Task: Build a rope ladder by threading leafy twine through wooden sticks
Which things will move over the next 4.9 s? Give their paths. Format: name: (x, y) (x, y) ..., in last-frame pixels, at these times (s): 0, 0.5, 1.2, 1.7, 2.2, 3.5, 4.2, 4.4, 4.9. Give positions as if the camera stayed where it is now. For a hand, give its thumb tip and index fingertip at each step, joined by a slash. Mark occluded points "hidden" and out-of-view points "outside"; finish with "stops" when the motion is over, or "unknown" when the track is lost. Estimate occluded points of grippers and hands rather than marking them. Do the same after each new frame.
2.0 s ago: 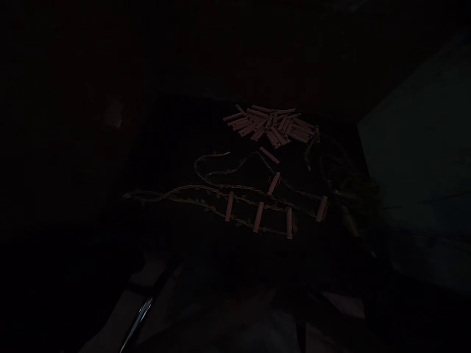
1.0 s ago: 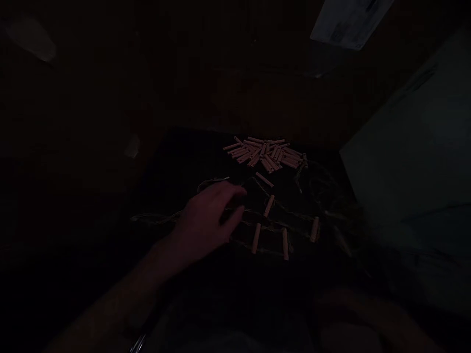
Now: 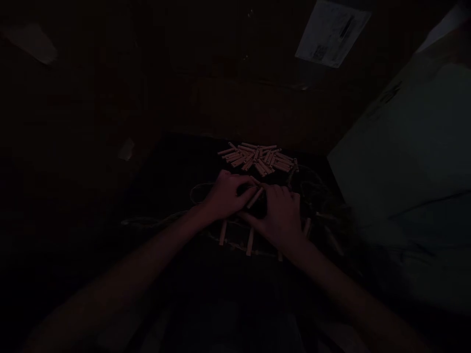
left hand: (256, 188)/(258, 190) (253, 187)/(251, 191) (257, 188)/(249, 199) (257, 189)/(249, 200) (255, 188)/(249, 197) (255, 188)/(247, 195) (256, 191)/(251, 195) (253, 188)/(248, 193) (253, 189)/(247, 193)
right hand: (240, 209)/(261, 187) (242, 208)/(254, 185) stops

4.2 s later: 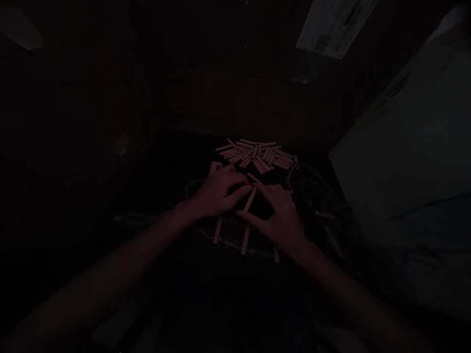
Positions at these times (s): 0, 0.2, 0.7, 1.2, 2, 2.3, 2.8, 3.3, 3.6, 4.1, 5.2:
wooden stick with holes: (249, 200) (250, 199) (251, 198) (250, 199) (249, 201) (250, 200) (252, 198) (251, 199) (251, 198) (251, 199) (267, 190)
leafy twine: (193, 184) (193, 184) (193, 183) (192, 184) (193, 184) (192, 184) (192, 183) (192, 184) (192, 184) (193, 182) (250, 173)
left hand: (251, 188)/(246, 192) (248, 185)/(243, 190) (248, 186)/(242, 190) (249, 188)/(242, 193) (250, 191)/(247, 193) (247, 188)/(245, 190) (246, 187)/(244, 191) (249, 188)/(247, 191) (250, 187)/(248, 189) (250, 188)/(247, 192) (235, 168)/(227, 169)
right hand: (238, 212)/(248, 182) (239, 211)/(250, 181) (239, 211)/(249, 184) (238, 212)/(250, 185) (238, 212)/(249, 189) (238, 211)/(249, 188) (240, 209)/(252, 186) (240, 208)/(251, 184) (241, 208)/(251, 184) (240, 209)/(253, 186) (260, 197)/(269, 175)

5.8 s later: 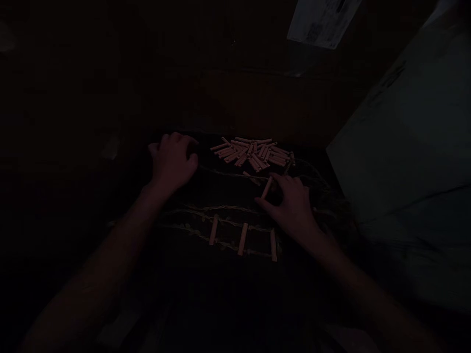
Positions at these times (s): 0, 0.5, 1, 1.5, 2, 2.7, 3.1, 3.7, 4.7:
wooden stick with holes: (266, 188) (257, 196) (254, 194) (247, 195) (257, 192) (254, 194) (252, 193) (249, 194) (251, 191)
leafy twine: (232, 175) (229, 177) (233, 175) (211, 168) (253, 182) (275, 205) (276, 204) (270, 214) (257, 199)
left hand: (194, 153)/(197, 148) (185, 178)/(182, 176) (231, 188)/(231, 189) (252, 194)/(249, 192) (249, 178)/(249, 182) (255, 205)/(258, 192) (251, 203)/(257, 198) (252, 208)/(257, 199) (251, 203)/(256, 196)
right hand: (257, 195)/(268, 176) (243, 205)/(259, 187) (246, 204)/(258, 183) (243, 204)/(248, 189) (265, 185)/(265, 184) (313, 157)/(310, 170) (330, 152)/(322, 165) (289, 174)/(286, 179) (258, 201)/(253, 202)

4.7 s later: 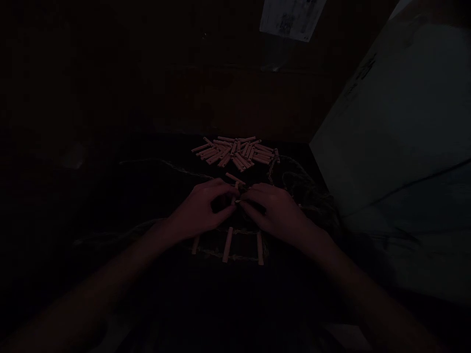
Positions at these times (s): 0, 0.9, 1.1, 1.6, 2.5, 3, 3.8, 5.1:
left hand: (235, 206)/(240, 198) (235, 205)/(244, 197) (235, 205)/(243, 195) (234, 205)/(242, 196) (231, 206)/(236, 204) (231, 208)/(235, 206) (234, 195)/(232, 208) (237, 200)/(237, 204)

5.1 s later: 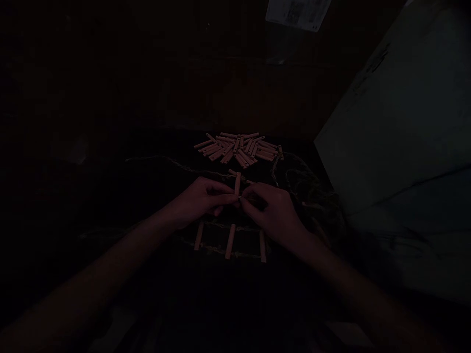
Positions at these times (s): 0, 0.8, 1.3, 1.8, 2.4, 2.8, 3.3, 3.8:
right hand: (241, 200)/(242, 204) (245, 200)/(243, 201) (243, 199)/(242, 201) (242, 201)/(241, 199) (241, 201)/(241, 201) (242, 202)/(241, 203) (241, 201)/(241, 201) (236, 204)/(238, 173)

